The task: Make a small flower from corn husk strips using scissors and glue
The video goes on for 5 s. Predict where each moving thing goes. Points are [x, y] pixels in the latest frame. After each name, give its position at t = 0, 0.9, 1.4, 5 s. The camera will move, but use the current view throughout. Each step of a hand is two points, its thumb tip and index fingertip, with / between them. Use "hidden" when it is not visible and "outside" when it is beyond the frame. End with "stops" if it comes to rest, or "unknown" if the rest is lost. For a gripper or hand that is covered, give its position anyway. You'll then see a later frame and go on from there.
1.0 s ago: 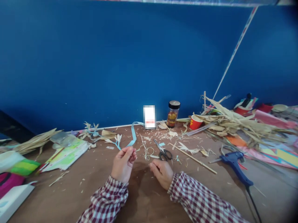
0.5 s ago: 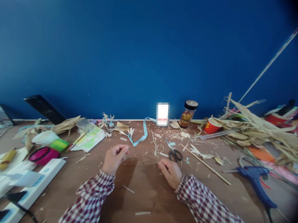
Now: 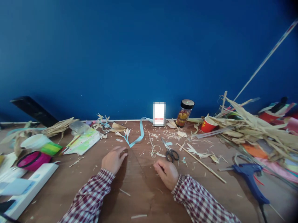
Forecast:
left hand: [126, 153]/[127, 149] [156, 189]/[150, 165] [162, 170]/[157, 153] unknown
right hand: [156, 164]/[158, 173] [157, 202]/[154, 186] [168, 192]/[167, 178] [195, 129]/[194, 126]

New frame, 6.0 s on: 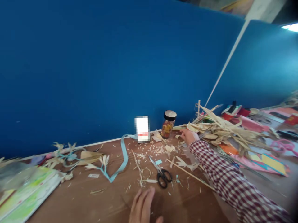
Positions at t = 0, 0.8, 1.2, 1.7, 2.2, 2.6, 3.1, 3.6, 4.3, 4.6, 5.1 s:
left hand: [158, 214]/[152, 192] outside unknown
right hand: [181, 135]/[180, 132] [179, 130]/[178, 128] [174, 149]/[174, 148] [142, 193]/[144, 202] [148, 153]/[148, 153] [145, 157]/[146, 156] [151, 178]/[151, 180] [151, 182]/[151, 183] [152, 202]/[149, 198] [152, 193]/[152, 189] [152, 193]/[151, 187]

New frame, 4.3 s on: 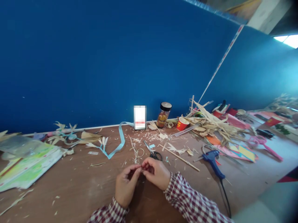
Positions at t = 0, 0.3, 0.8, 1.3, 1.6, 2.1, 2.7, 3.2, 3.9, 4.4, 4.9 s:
left hand: [141, 169]/[141, 165] [140, 170]/[140, 163] [141, 171]/[142, 168] [142, 172]/[143, 170] [143, 173]/[143, 169] [143, 173]/[144, 170] [144, 174]/[145, 171] [141, 170]/[141, 167] [141, 169]/[141, 167] [143, 170]/[143, 167] [142, 170]/[142, 169]
right hand: [145, 172]/[142, 168] [145, 165]/[145, 162] [146, 165]/[144, 161] [159, 151]/[156, 152] unknown

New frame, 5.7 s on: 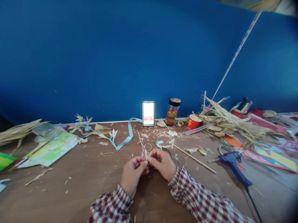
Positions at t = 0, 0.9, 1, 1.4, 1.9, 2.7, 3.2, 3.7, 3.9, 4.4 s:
small corn husk petal: [148, 156] [149, 155] [149, 155] [149, 156] [148, 156] [150, 155] [148, 156] [150, 156] [149, 157] [154, 152]
right hand: [148, 158]/[150, 159] [150, 157]/[151, 159] [150, 157]/[151, 159] [149, 158]/[149, 159] [148, 159]/[149, 161] [148, 158]/[150, 161] [151, 155]/[151, 158] [151, 157]/[152, 157] [151, 157]/[151, 158] [155, 152]/[155, 154]

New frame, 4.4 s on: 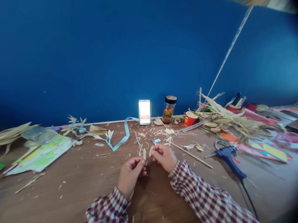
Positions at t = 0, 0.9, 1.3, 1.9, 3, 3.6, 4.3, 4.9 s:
blue hot glue gun: [227, 155] [227, 155] [227, 155] [227, 155] [257, 146] [170, 137] [160, 156] [159, 155]
small corn husk petal: [144, 154] [146, 159] [146, 160] [147, 155] [146, 154] [138, 151] [137, 148] [137, 148]
small corn husk petal: [151, 151] [149, 162] stops
left hand: [145, 160]/[145, 160] [147, 161]/[147, 161] [147, 162]/[147, 163] [146, 162]/[146, 161] [145, 162]/[145, 162] [140, 156]/[139, 158] [136, 154]/[137, 158] [136, 154]/[138, 158]
right hand: [152, 151]/[152, 153] [149, 156]/[148, 158] [148, 157]/[148, 159] [188, 160]/[186, 155] [254, 160]/[256, 151] [174, 146]/[172, 152] [165, 162]/[158, 164] [164, 161]/[159, 166]

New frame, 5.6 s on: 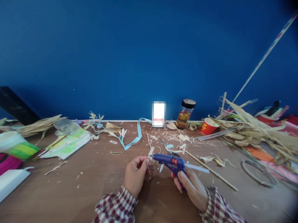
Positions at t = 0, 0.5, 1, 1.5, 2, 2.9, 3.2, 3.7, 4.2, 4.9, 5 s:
blue hot glue gun: [174, 164] [173, 164] [173, 164] [173, 165] [172, 164] [173, 164] [173, 163] [173, 164] [204, 160] [264, 173] [264, 173]
right hand: [178, 171]/[173, 180] [178, 171]/[173, 179] [178, 172]/[173, 179] [177, 174]/[175, 183] [177, 173]/[173, 181] [177, 172]/[174, 180] [177, 172]/[174, 180] [178, 173]/[174, 181] [207, 171]/[208, 158] [268, 184]/[268, 174] [268, 185]/[270, 174]

